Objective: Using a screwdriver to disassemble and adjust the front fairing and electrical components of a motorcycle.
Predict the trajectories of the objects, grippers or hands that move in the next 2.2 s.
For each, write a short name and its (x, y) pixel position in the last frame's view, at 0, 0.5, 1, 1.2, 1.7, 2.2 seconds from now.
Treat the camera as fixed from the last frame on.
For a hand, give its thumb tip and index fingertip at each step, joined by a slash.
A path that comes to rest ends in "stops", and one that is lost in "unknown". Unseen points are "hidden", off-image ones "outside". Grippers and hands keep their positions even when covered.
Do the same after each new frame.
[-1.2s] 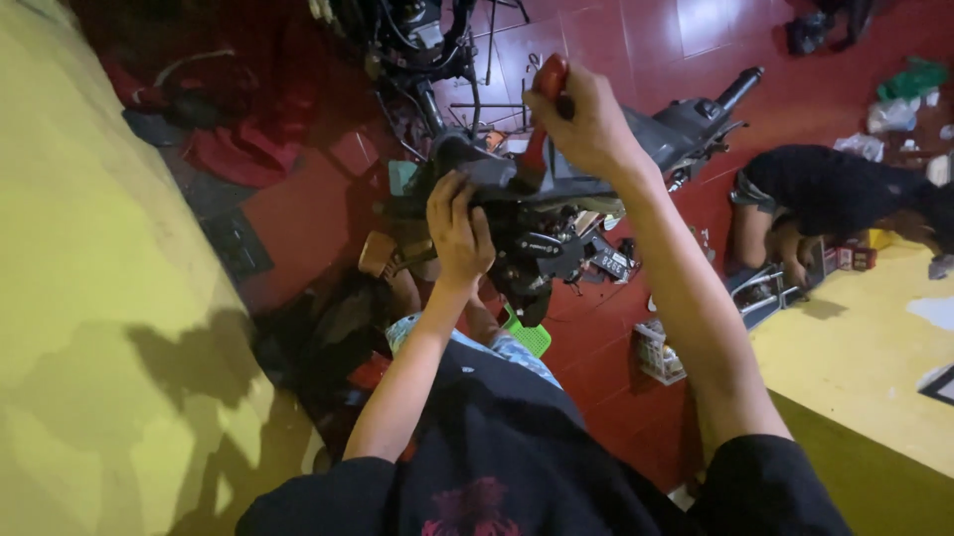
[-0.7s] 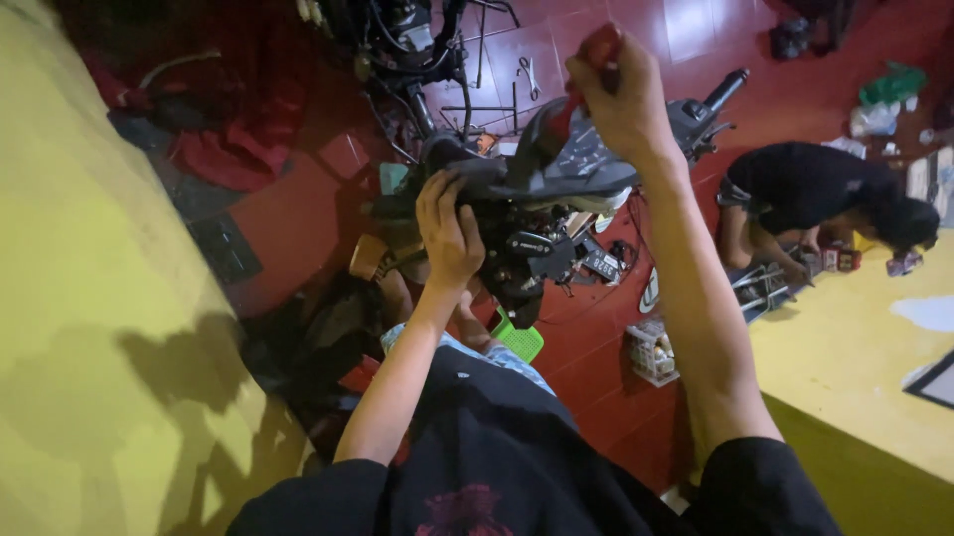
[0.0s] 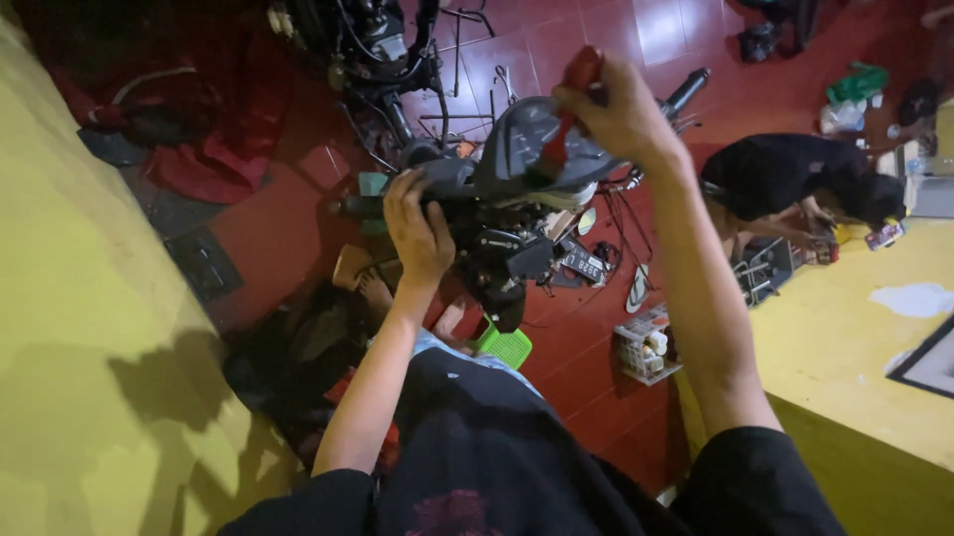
red-handled brush: (568, 113) (638, 85) (606, 86) (638, 51) (681, 11) (654, 14)
motorcycle handlebar fairing with speedometer: (529, 152) (548, 152) (544, 145) (546, 123) (549, 105) (554, 108)
left hand: (436, 200)/(430, 179) (438, 197)/(433, 176) (519, 196)/(505, 161) (510, 178)/(511, 151) (502, 161)/(510, 144) (509, 158)/(509, 142)
right hand: (566, 87)/(571, 81) (631, 63)/(642, 56) (604, 60)/(611, 58) (634, 28)/(640, 25) outside (655, 1)/outside

